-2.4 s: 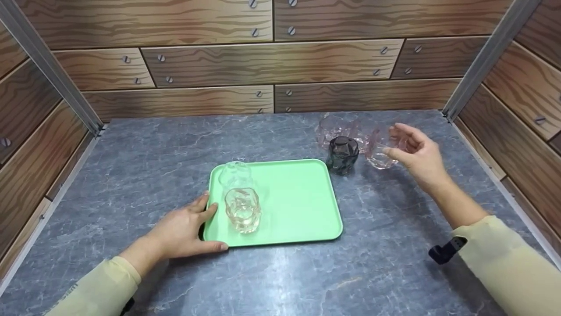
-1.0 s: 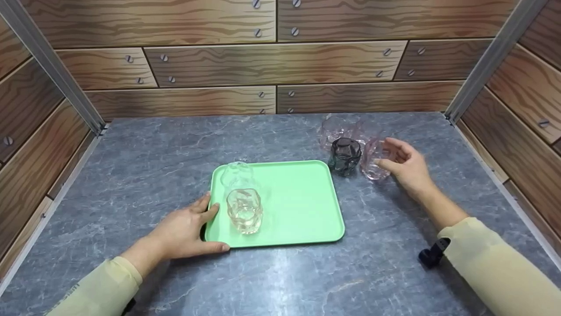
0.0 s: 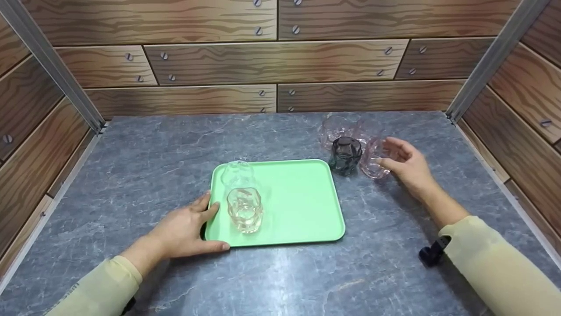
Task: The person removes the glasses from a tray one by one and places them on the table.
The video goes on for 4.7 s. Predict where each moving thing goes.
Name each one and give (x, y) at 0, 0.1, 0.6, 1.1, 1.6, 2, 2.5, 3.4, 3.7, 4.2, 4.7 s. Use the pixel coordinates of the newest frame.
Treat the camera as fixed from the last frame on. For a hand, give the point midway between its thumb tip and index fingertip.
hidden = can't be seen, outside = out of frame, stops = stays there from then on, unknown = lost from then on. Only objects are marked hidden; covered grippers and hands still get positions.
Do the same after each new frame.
pale pink faceted glass: (245, 211) (245, 211) (245, 211) (245, 211) (245, 211) (245, 211) (245, 211) (245, 210) (245, 210) (257, 203) (294, 186)
right hand: (387, 155) (387, 155) (390, 154) (393, 133) (330, 156) (283, 186) (261, 202) (254, 206) (254, 207) (265, 201) (303, 185)

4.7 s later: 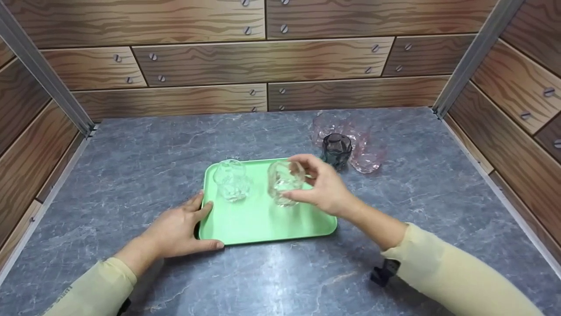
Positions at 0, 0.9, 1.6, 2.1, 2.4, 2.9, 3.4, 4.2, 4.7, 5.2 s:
pale pink faceted glass: (286, 183) (339, 172) (349, 178) (348, 181) (347, 181) (347, 182) (346, 181) (344, 181) (344, 181) (339, 185)
right hand: (295, 182) (347, 171) (357, 176) (356, 179) (355, 179) (355, 180) (354, 179) (354, 179) (355, 179) (354, 160)

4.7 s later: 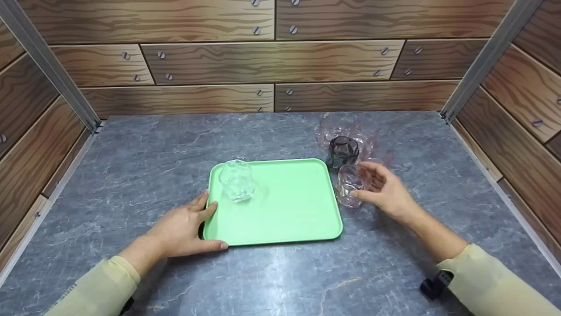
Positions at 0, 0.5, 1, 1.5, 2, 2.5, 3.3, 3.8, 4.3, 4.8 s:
clear faceted glass: (238, 181) (238, 181) (238, 181) (238, 181) (237, 180) (237, 180) (246, 176) (279, 164) (325, 156) (367, 156)
right hand: (361, 182) (361, 164) (286, 161) (249, 170) (242, 175) (242, 176) (252, 172) (284, 161) (332, 154) (373, 152)

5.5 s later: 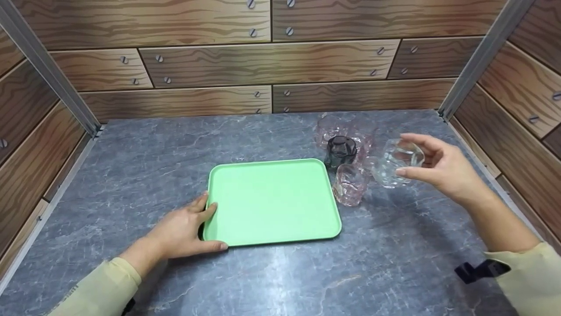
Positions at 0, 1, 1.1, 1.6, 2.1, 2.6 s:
clear faceted glass: (398, 164) (396, 180) (395, 181) (390, 185) stops
right hand: (402, 159) (398, 176) (398, 177) (394, 179) (391, 181) (389, 181)

